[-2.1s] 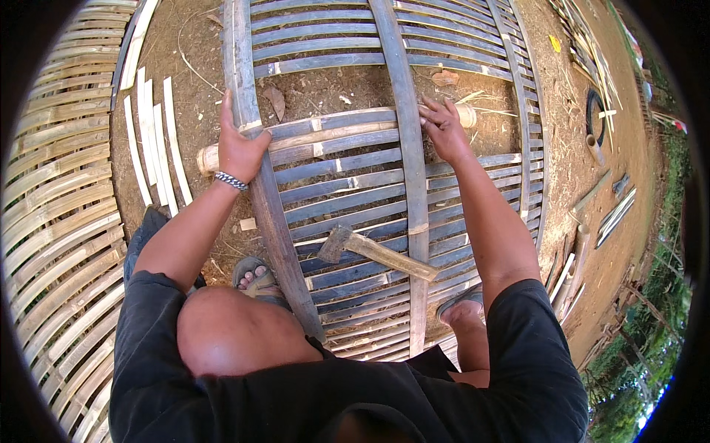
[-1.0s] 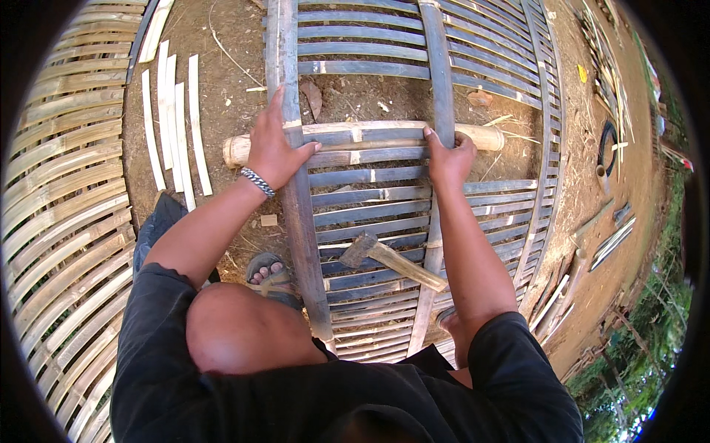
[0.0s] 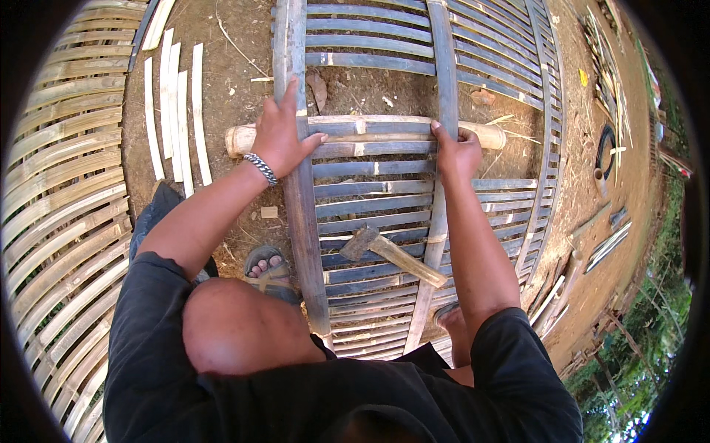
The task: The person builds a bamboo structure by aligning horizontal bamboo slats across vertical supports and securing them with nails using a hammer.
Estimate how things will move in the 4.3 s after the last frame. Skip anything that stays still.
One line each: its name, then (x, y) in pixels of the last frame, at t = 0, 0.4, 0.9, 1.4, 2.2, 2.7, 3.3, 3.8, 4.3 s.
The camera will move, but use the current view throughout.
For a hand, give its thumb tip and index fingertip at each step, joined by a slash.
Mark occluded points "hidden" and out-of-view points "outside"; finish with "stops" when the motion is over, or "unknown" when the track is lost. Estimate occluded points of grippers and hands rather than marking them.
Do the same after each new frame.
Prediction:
black plastic bag: (155, 213) (155, 213) (155, 213) (155, 213) (155, 213) (155, 213) (155, 213) (155, 213) (169, 242)
left hand: (319, 139)/(289, 81) (296, 158)/(272, 129) (294, 147)/(278, 127) (293, 147)/(274, 128) (295, 149)/(268, 121) (294, 151)/(255, 95) (295, 146)/(247, 97) (240, 160)/(217, 125) (164, 255)/(166, 255)
right hand: (435, 124)/(451, 136) (434, 124)/(453, 137) (434, 124)/(452, 136) (432, 124)/(448, 132) (430, 125)/(457, 129) (476, 118)/(499, 123) (445, 152)/(474, 128) (396, 264)/(389, 232) (406, 265)/(399, 230)

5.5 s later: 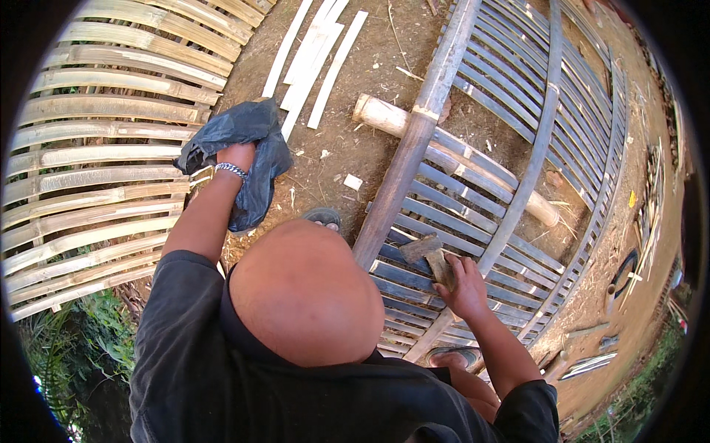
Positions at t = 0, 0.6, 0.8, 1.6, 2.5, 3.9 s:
hatchet with wooden handle: (437, 262) (433, 262) (432, 263) (436, 253) (449, 180) (469, 181)
left hand: (251, 134)/(245, 120) (233, 151)/(223, 146) (231, 173)/(227, 167) (422, 129)/(421, 125) (424, 135)/(422, 129) (414, 136)/(410, 114)
right hand: (438, 286)/(448, 255) (437, 288)/(447, 256) (437, 290)/(447, 257) (437, 285)/(450, 252) (437, 202)/(447, 182) (455, 203)/(470, 184)

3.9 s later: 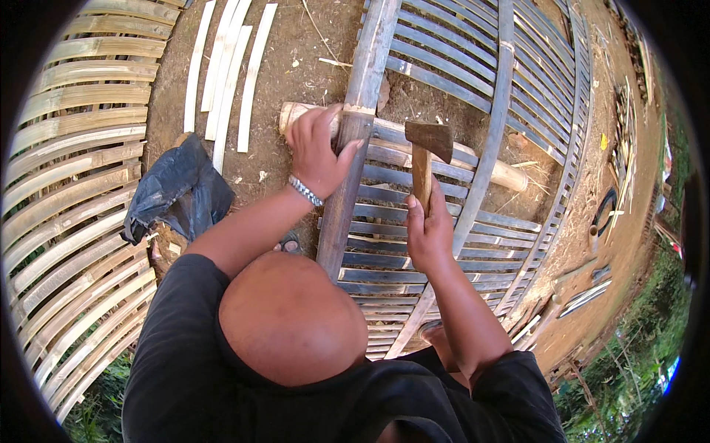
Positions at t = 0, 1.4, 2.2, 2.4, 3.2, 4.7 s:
hatchet with wooden handle: (423, 171) (417, 181) (389, 156) (416, 166) (457, 196) (411, 243)
black plastic bag: (180, 190) (180, 190) (180, 190) (180, 190) (183, 195) (262, 230)
left hand: (352, 136)/(342, 114) (346, 150)/(340, 158) (348, 147)/(343, 154) (347, 145)/(342, 153) (176, 193)/(175, 195) (333, 141)/(330, 129)
right hand: (411, 199)/(424, 174) (391, 192)/(399, 162) (387, 186)/(400, 176) (386, 183)/(401, 175) (441, 201)/(442, 203) (404, 264)/(412, 252)

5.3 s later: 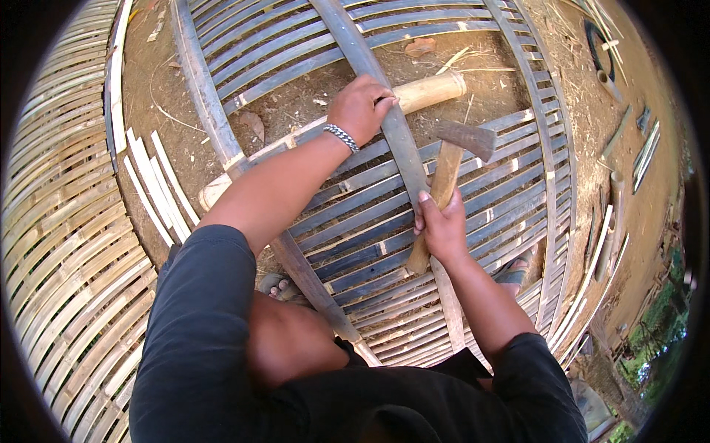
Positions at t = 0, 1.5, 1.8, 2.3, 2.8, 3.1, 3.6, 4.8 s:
hatchet with wooden handle: (446, 177) (435, 127) (413, 133) (434, 151) (445, 148) (443, 152) (397, 141) (482, 158)
left hand: (393, 103)/(387, 100) (368, 118)/(371, 82) (360, 121)/(369, 82) (361, 123)/(371, 84) (361, 123)/(371, 82) (361, 123)/(370, 83) (355, 133)/(337, 89) (273, 218)/(256, 228)
right hand: (420, 194)/(427, 185) (420, 156)/(436, 142) (406, 162)/(421, 145) (393, 161)/(412, 149) (404, 157)/(416, 151) (395, 154)/(411, 146) (394, 157)/(404, 149) (482, 186)/(485, 170)

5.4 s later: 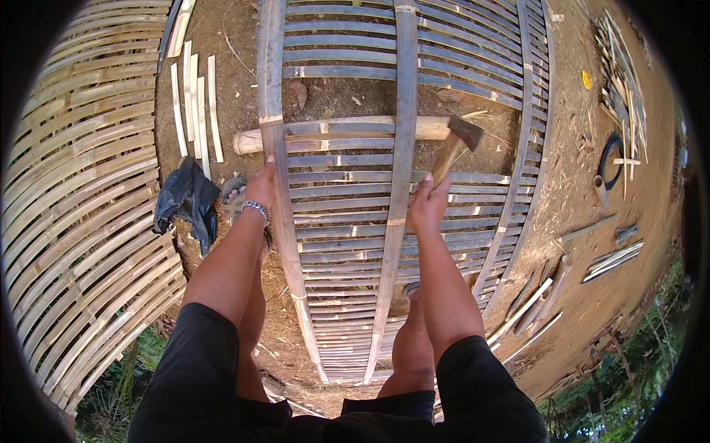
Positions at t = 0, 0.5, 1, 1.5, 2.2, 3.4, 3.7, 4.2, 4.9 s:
hatchet with wooden handle: (446, 158) (446, 159) (470, 146) (469, 132) (466, 125) (465, 97) (467, 99) (450, 182) (362, 227)
short thick bamboo log: (349, 133) (349, 133) (349, 133) (349, 133) (335, 127) (342, 106) stops
dark slatted bamboo panel: (396, 175) (400, 177) (396, 177) (394, 175) (390, 167) (383, 161) stops
left hand: (269, 160)/(276, 170) (269, 157)/(278, 172) (271, 157)/(279, 169) (277, 159)/(280, 172) (280, 162)/(282, 172) (258, 118)/(256, 121) (267, 117)/(249, 119) (206, 141)/(197, 142) (215, 158)/(209, 147)
right hand: (427, 174)/(431, 176) (431, 169)/(440, 171) (455, 156)/(472, 151) (453, 141)/(468, 138) (455, 137)/(471, 132) (456, 110)/(472, 107) (456, 110)/(473, 107) (440, 196)/(448, 195) (362, 248)/(377, 243)

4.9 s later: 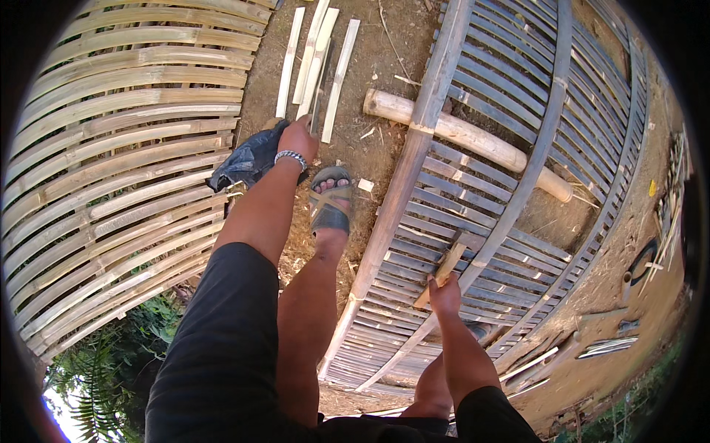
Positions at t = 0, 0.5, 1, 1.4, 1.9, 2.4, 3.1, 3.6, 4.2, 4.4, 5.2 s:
dark slatted bamboo panel: (510, 205) (510, 205) (510, 205) (510, 205) (510, 205) (510, 205) (510, 205) (507, 228) (512, 231) (517, 236) (515, 241)
short bamboo slat, dark on one side: (316, 58) (320, 58) (316, 77) (429, 141) (473, 131) (478, 135) (477, 137) (481, 134) (358, 90) (346, 92) (435, 143)
short bamboo slat, dark on one side: (321, 84) (336, 73) stops
left hand: (313, 134)/(308, 119) (312, 107)/(305, 98) (318, 119)/(320, 115) (453, 215)/(453, 200) (409, 132)/(413, 111) (419, 117)/(410, 101) (415, 110)/(394, 97) (414, 105)/(400, 106) (265, 109)/(265, 114) (258, 118)/(260, 122) (348, 130)/(344, 125)
right hand: (432, 279)/(446, 277) (436, 310)/(447, 305) (427, 305)/(434, 301) (448, 181)/(461, 158) (490, 148)/(482, 127) (481, 146)/(474, 126) (533, 182)/(545, 174) (503, 191)/(504, 195) (509, 195)/(508, 195) (517, 199)/(514, 200) (516, 204)/(515, 201)

